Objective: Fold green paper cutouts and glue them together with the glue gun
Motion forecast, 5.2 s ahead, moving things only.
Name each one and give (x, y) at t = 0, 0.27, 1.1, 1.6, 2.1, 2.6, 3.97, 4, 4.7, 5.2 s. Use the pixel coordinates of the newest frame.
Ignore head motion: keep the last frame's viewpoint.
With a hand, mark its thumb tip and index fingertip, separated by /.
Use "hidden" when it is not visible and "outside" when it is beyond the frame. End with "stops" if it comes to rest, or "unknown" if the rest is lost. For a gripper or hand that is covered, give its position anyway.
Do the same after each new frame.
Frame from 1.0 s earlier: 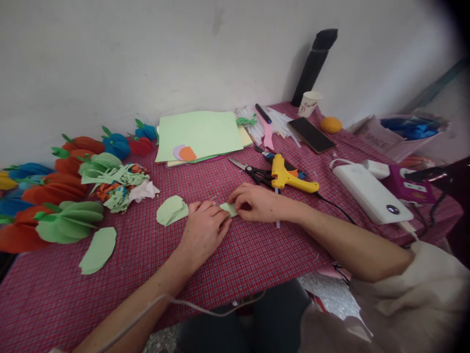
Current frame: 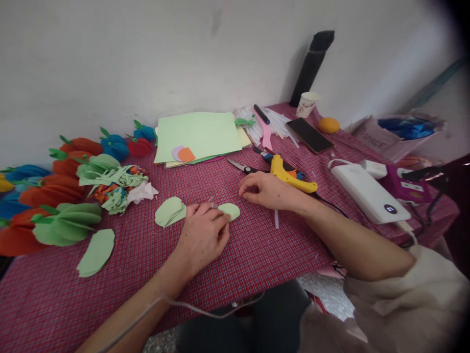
left hand: (228, 225)/(233, 221) (223, 232)/(237, 219) (219, 228)/(231, 215) (216, 233)/(226, 223) (217, 229)/(225, 222) (211, 223)/(222, 214) (201, 218)/(216, 212) (200, 218)/(216, 212) (221, 232)/(231, 223) (224, 234)/(231, 225)
right hand: (245, 194)/(240, 197) (241, 204)/(242, 203) (239, 216)/(240, 209) (234, 218)/(236, 222) (247, 198)/(239, 199) (287, 159)/(290, 163) (313, 167)/(315, 166) (312, 169)/(315, 167) (257, 238)/(244, 221) (244, 235)/(244, 229)

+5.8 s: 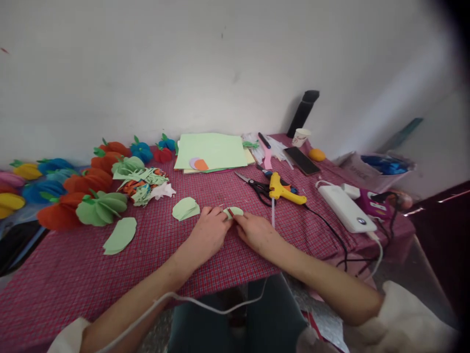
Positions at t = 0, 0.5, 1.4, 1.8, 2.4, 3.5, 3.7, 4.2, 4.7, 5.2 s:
red pencil: (236, 221) (254, 214) (255, 217) (237, 221) (238, 220) (229, 236) (253, 226) (248, 223) (253, 220) (248, 222)
left hand: (228, 226)/(233, 225) (226, 226)/(232, 224) (225, 223)/(229, 223) (204, 203)/(214, 199) (227, 209)/(236, 214) (225, 208)/(235, 210) (220, 210)/(231, 210) (225, 224)/(232, 223) stops
right hand: (240, 224)/(235, 222) (256, 220)/(251, 213) (258, 221)/(253, 216) (239, 225)/(235, 217) (238, 226)/(234, 217) (236, 245)/(231, 240) (255, 234)/(248, 224) (251, 229)/(245, 221) stops

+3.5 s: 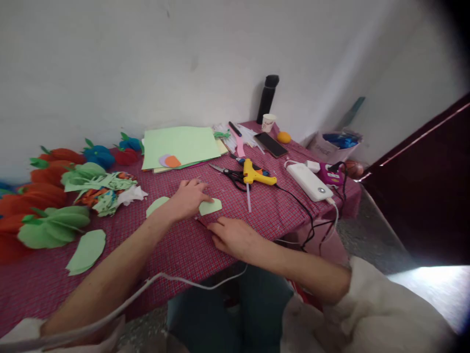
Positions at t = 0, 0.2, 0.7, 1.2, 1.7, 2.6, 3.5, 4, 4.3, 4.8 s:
red pencil: (208, 227) (229, 213) (225, 212) (229, 208) (226, 211) (217, 210) (211, 214) (211, 215) (216, 215) (230, 209)
left hand: (201, 202)/(212, 202) (196, 205)/(208, 203) (203, 217)/(210, 215) (204, 218)/(211, 216) (203, 220)/(211, 215) (200, 217)/(209, 212) (179, 207)/(194, 200) (186, 209)/(203, 202) (194, 203)/(204, 201) (203, 222)/(211, 216)
right hand: (215, 235)/(210, 231) (232, 220)/(225, 213) (229, 216)/(223, 210) (229, 214)/(225, 207) (228, 216)/(223, 208) (224, 217)/(219, 212) (215, 218)/(210, 213) (215, 222)/(209, 217) (221, 222)/(214, 217) (230, 215)/(224, 211)

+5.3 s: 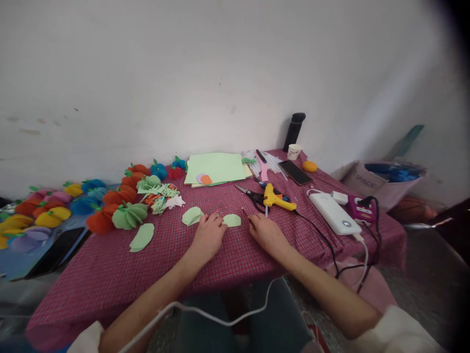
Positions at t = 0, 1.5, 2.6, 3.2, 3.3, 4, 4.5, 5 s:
folded light green paper cutout: (231, 221) (235, 220) (235, 220) (234, 219) (234, 218) (208, 200) (197, 200) (198, 203)
red pencil: (250, 219) (253, 218) (254, 226) (254, 222) (254, 221) (236, 230) (228, 234) (234, 206)
left hand: (224, 230)/(230, 228) (236, 227)/(232, 227) (233, 227)/(234, 225) (236, 227)/(234, 224) (236, 226)/(233, 223) (204, 202)/(205, 203) (192, 204)/(193, 203) (193, 206)/(195, 206)
right hand: (253, 223)/(249, 219) (257, 222)/(260, 234) (267, 226)/(259, 225) (265, 226)/(258, 222) (264, 224)/(258, 220) (244, 230)/(241, 230) (238, 228)/(237, 229) (238, 213)/(235, 215)

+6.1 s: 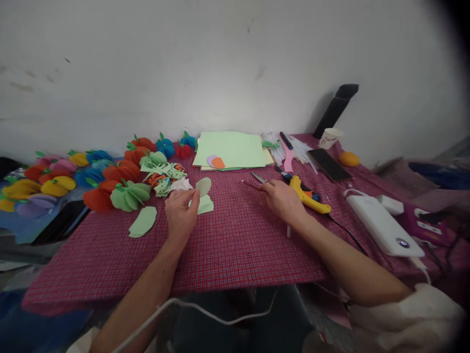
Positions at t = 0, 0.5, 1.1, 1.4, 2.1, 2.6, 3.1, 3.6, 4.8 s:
folded light green paper cutout: (203, 187) (204, 187) (203, 186) (202, 186) (204, 187) (206, 188) (204, 189) (204, 190) (246, 217)
red pencil: (256, 188) (252, 203) (249, 212) (257, 203) (257, 201) (260, 223) (266, 207) (264, 209) (273, 200)
left hand: (199, 192)/(200, 192) (199, 192)/(200, 192) (197, 192)/(199, 192) (197, 192)/(199, 192) (199, 193)/(200, 193) (200, 194)/(201, 194) (198, 194)/(200, 194) (199, 196)/(202, 196) (241, 222)/(242, 225)
right hand: (258, 201)/(255, 201) (262, 210)/(256, 212) (262, 211)/(257, 212) (266, 205)/(264, 206) (263, 205)/(261, 204) (270, 218)/(261, 213) (272, 212)/(269, 214) (269, 218)/(266, 216) (277, 204)/(277, 206)

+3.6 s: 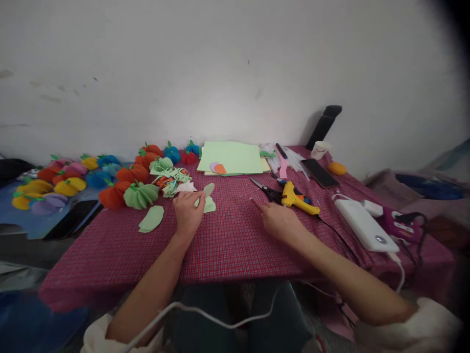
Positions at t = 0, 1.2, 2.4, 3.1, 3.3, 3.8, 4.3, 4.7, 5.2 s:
folded light green paper cutout: (208, 191) (244, 215) (232, 198) (240, 213) (241, 215) (240, 215) stops
red pencil: (261, 209) (268, 200) (262, 205) (257, 203) (260, 195) (252, 226) (253, 210) (249, 209) (242, 219)
left hand: (204, 195)/(205, 196) (241, 219)/(241, 222) (228, 202)/(226, 204) (237, 221)/(237, 222) (245, 222)/(240, 226) (229, 231)/(236, 222) (229, 232)/(238, 221) (241, 234)/(239, 221) (248, 237)/(241, 222)
right hand: (265, 216)/(262, 216) (271, 204)/(272, 206) (267, 214)/(265, 218) (257, 210)/(262, 204) (264, 198)/(265, 198) (258, 225)/(244, 223) (254, 219)/(246, 208) (253, 210)/(249, 212) (245, 222)/(237, 214)

